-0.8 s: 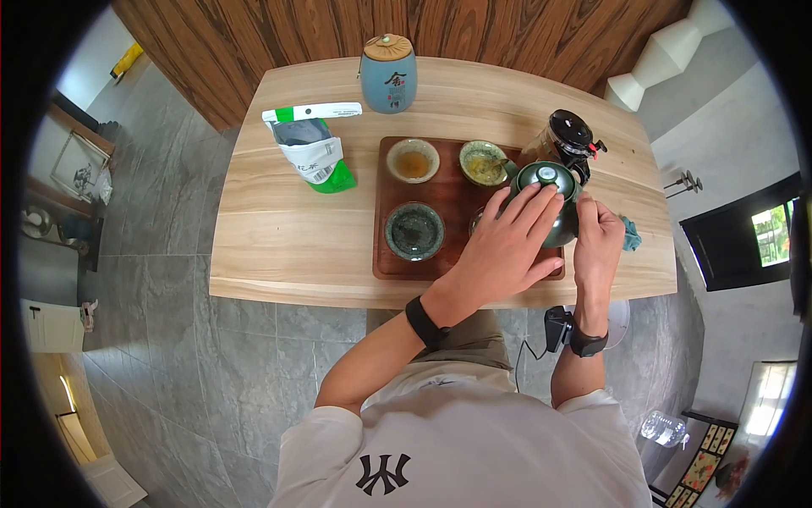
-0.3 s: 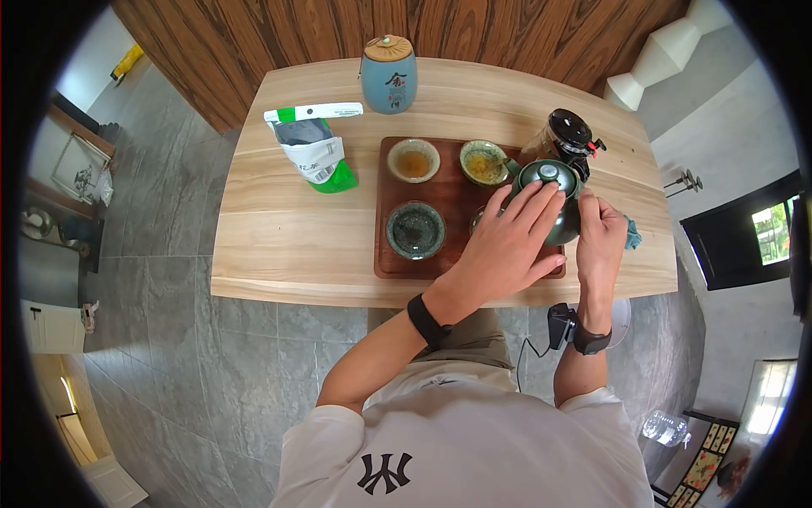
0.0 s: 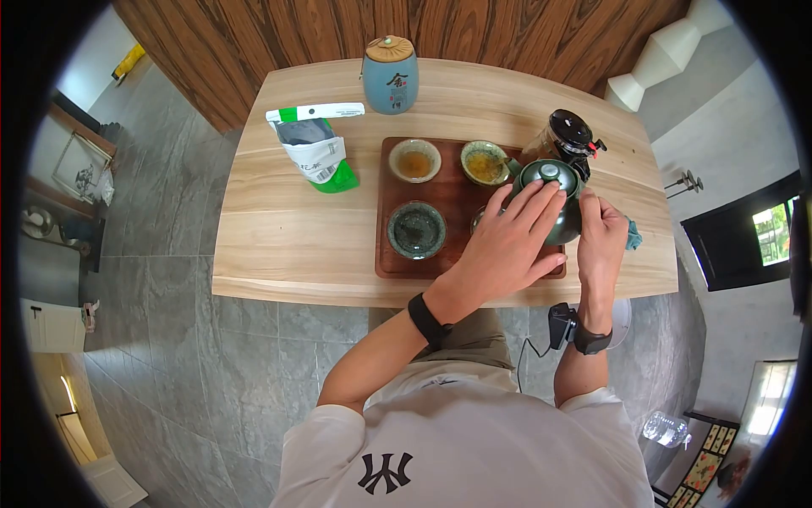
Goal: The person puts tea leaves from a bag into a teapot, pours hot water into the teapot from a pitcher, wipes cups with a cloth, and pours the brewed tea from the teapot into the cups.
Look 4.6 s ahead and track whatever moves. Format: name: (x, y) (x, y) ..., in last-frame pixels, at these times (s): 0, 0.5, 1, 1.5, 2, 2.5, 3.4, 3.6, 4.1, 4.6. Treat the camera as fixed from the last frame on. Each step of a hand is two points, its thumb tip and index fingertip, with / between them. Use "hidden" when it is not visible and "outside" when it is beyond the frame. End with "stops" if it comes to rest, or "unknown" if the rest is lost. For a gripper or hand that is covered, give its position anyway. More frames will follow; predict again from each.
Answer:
dark green ceramic teapot: (548, 199) (553, 193) (574, 238) (535, 250) (493, 254) (498, 250) (503, 249) (500, 246) (561, 256) (567, 270)
right hand: (591, 186)/(581, 217) (607, 206)/(599, 234) (630, 254)/(622, 282) (596, 253)/(592, 287) (535, 237)/(529, 268) (536, 234)/(531, 263) (546, 234)/(539, 264) (551, 237)/(544, 267) (617, 263)/(610, 295) (615, 272)/(610, 302)

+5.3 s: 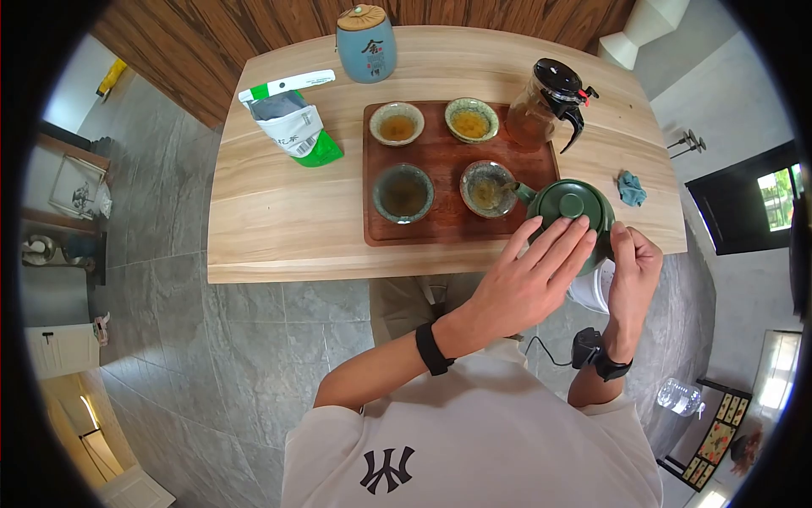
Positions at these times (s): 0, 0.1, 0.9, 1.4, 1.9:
dark green ceramic teapot: (570, 222) (570, 221) (572, 219) (564, 217) (608, 237)

